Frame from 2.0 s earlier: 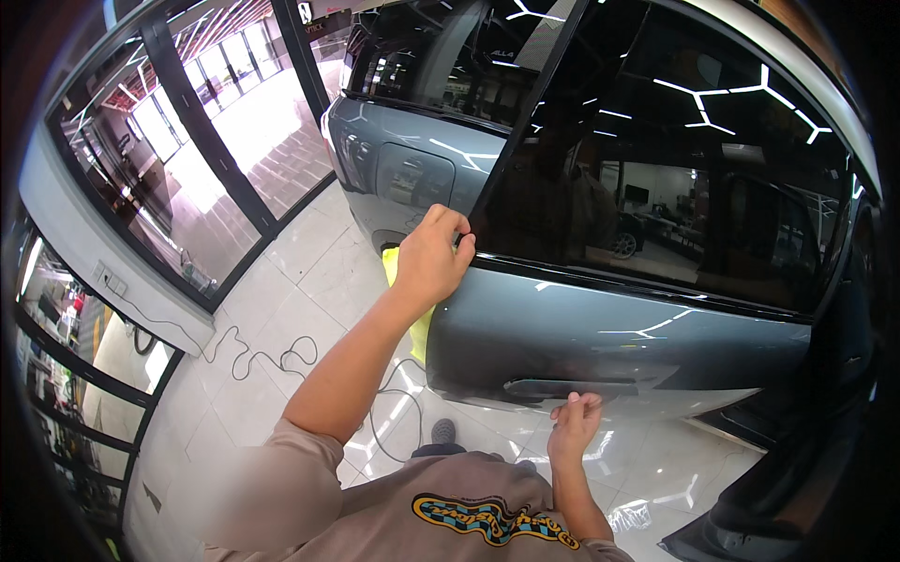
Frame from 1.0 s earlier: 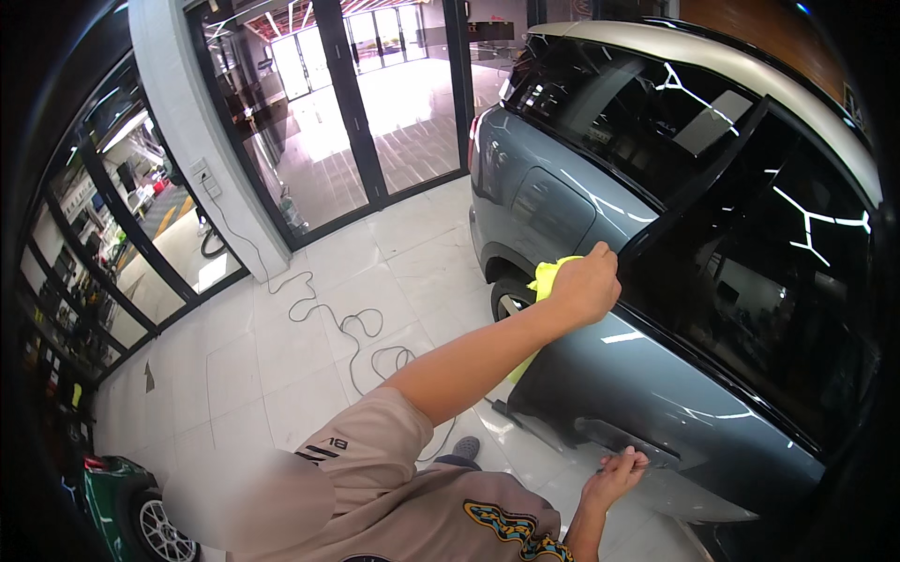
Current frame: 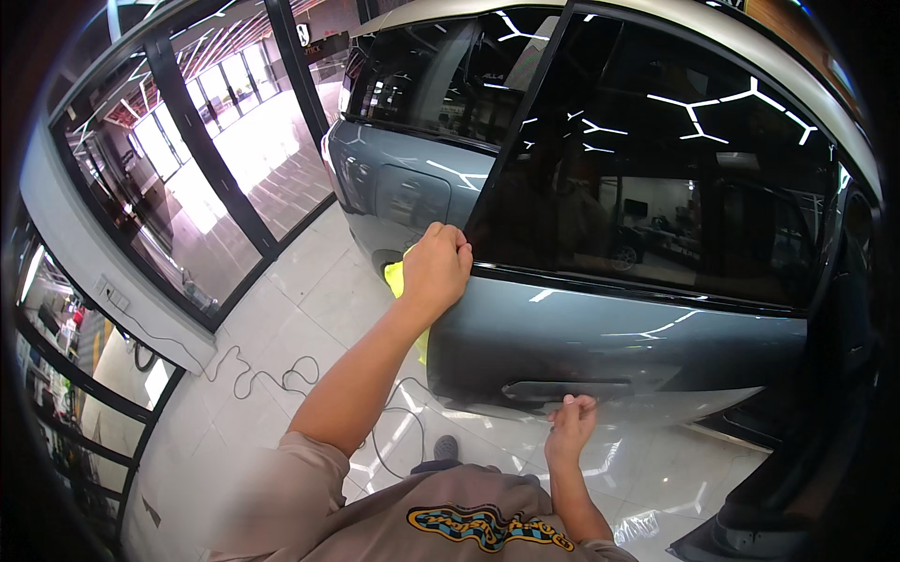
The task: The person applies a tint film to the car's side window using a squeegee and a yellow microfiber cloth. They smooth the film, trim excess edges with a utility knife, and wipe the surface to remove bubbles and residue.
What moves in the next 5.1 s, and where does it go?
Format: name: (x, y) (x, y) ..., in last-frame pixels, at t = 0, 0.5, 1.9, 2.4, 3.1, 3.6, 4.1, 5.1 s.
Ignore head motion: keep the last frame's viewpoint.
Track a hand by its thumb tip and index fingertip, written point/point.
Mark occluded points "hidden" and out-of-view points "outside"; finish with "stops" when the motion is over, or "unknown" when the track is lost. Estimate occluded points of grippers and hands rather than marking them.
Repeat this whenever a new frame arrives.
yellow microfiber cloth: (397, 281) (397, 277) (420, 333) (396, 277) (422, 344) (397, 245) (323, 201) (405, 165)
left hand: (467, 247)/(459, 246) (466, 246)/(458, 247) (464, 247)/(458, 243) (465, 247)/(458, 246) (474, 239)/(464, 240) (366, 172)/(356, 178) (431, 187)/(434, 177) (390, 38)/(381, 41)

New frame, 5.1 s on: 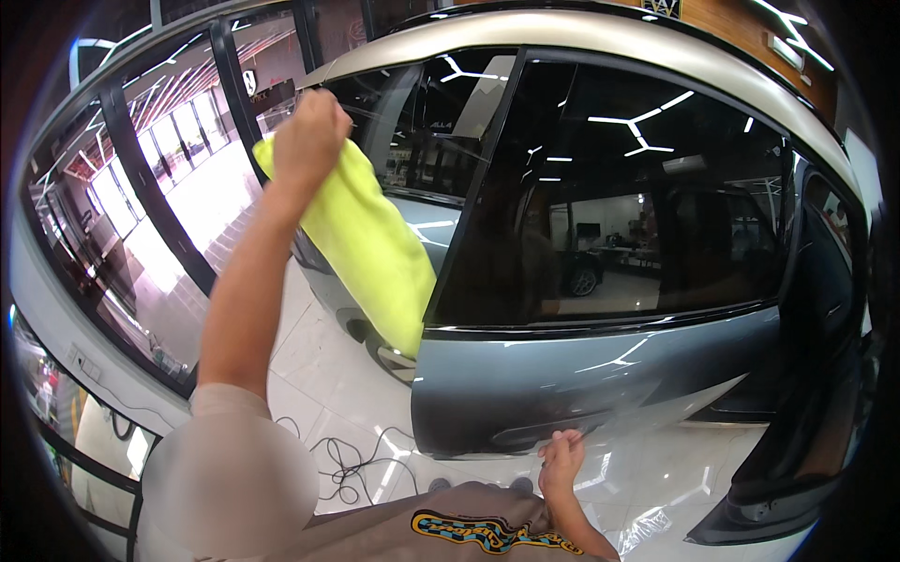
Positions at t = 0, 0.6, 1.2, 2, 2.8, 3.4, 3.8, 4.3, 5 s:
yellow microfiber cloth: (366, 242) (255, 230) (329, 382) (558, 110) (405, 336) (357, 409) (455, 379) (483, 443) (399, 393)
slim utility knife: (585, 434) hidden hidden hidden hidden hidden (589, 453) (509, 422) (420, 395)
blue-grey rear car door: (605, 312) (618, 310) (619, 311) (618, 299) (617, 291) (620, 240) stops
left hand: (339, 107)/(330, 111) (207, 142)/(205, 145) (306, 351)/(321, 347) (552, 74)/(530, 55) (316, 478)/(310, 483) (363, 428)/(355, 434) (432, 358)/(429, 353) (490, 433)/(487, 423) (326, 425)/(321, 427)
right hand: (558, 433)/(563, 436) (557, 431)/(561, 435) (565, 428)/(566, 436) (551, 409)/(556, 419) (563, 391)/(564, 399) (544, 402)/(549, 401) (582, 471)/(583, 461) (499, 432)/(507, 420) (415, 401)/(425, 397)

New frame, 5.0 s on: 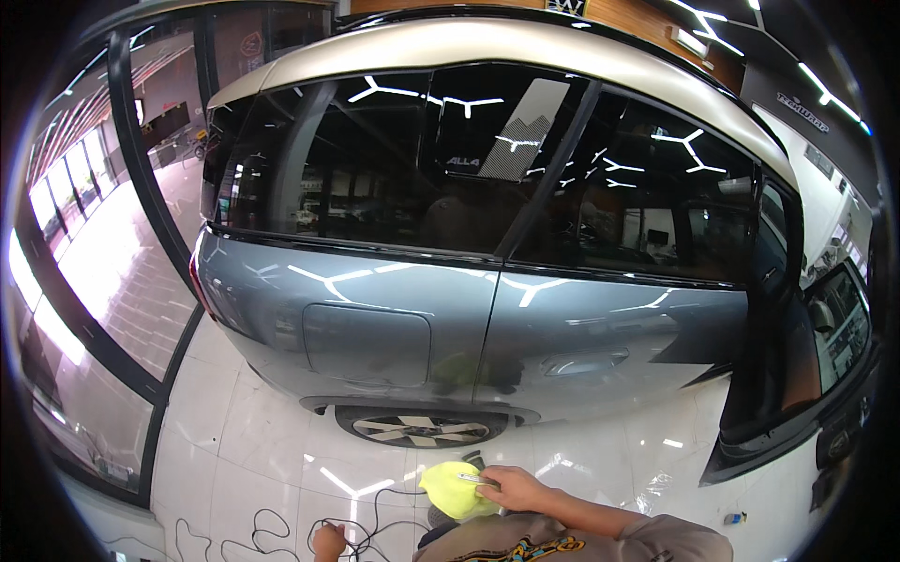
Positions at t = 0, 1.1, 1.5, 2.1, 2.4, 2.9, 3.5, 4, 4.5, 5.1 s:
yellow microfiber cloth: (453, 488) (439, 313) (412, 300) (397, 282) (394, 271) (396, 273) (394, 274) (444, 250) (541, 190) (404, 288)
slim utility knife: (477, 481) (590, 310) (588, 270) (568, 103) (491, 68) (480, 68) (618, 143) (634, 286) (648, 315) (669, 318)
left hand: (342, 528)/(336, 531) (409, 297)/(403, 262) (372, 249)/(377, 216) (391, 270)/(394, 241) (391, 270)/(394, 241) (395, 271)/(397, 240) (416, 234)/(420, 183) (442, 225)/(456, 183) (596, 188)/(609, 162) (419, 294)/(415, 250)
right hand: (478, 489)/(481, 480) (586, 334)/(579, 312) (583, 286)/(576, 279) (561, 117)/(555, 113) (506, 76)/(499, 67) (497, 73)/(487, 64) (600, 158)/(600, 141) (611, 289)/(618, 274) (621, 325)/(624, 312) (647, 327)/(649, 314)

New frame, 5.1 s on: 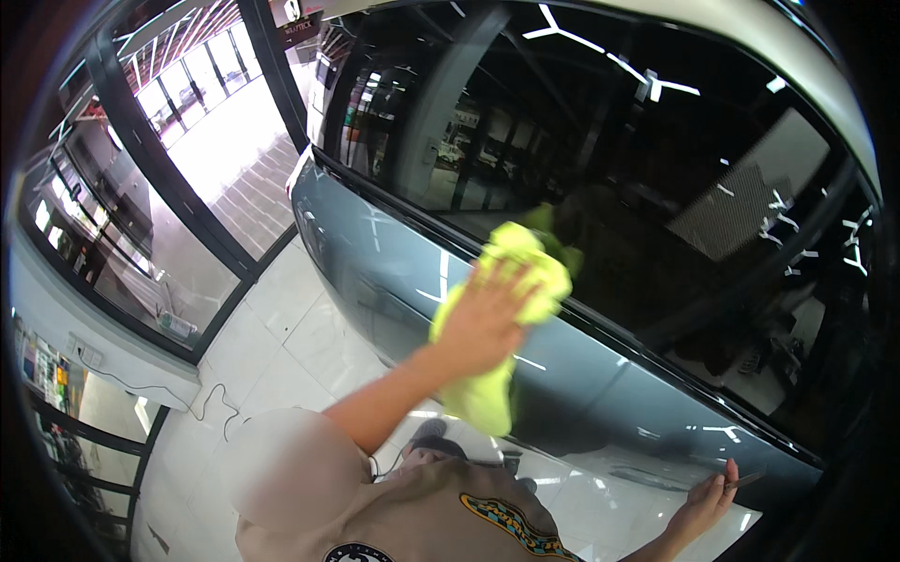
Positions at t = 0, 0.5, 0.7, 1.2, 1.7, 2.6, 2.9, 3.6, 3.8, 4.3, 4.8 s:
yellow microfiber cloth: (499, 316) (382, 220) (435, 272) (492, 232) (570, 379) (723, 457) (760, 467) (739, 480) (734, 501) (707, 534) (671, 553)
slim utility knife: (742, 481) (712, 435) (671, 388) (651, 520) outside hidden hidden hidden hidden hidden hidden
left hand: (516, 326)/(531, 276) (411, 235)/(409, 196) (487, 297)/(517, 254) (538, 250)/(553, 184) (613, 405)/(645, 397) (736, 463)/(756, 448) (773, 469)/(791, 455) (751, 457)/(763, 440) (743, 486)/(749, 470) (727, 511)/(728, 500) (685, 535)/(688, 522)
right hand: (721, 475)/(732, 460) (683, 425)/(696, 402) (639, 377)/(649, 351) (637, 481)/(660, 469) outside unknown

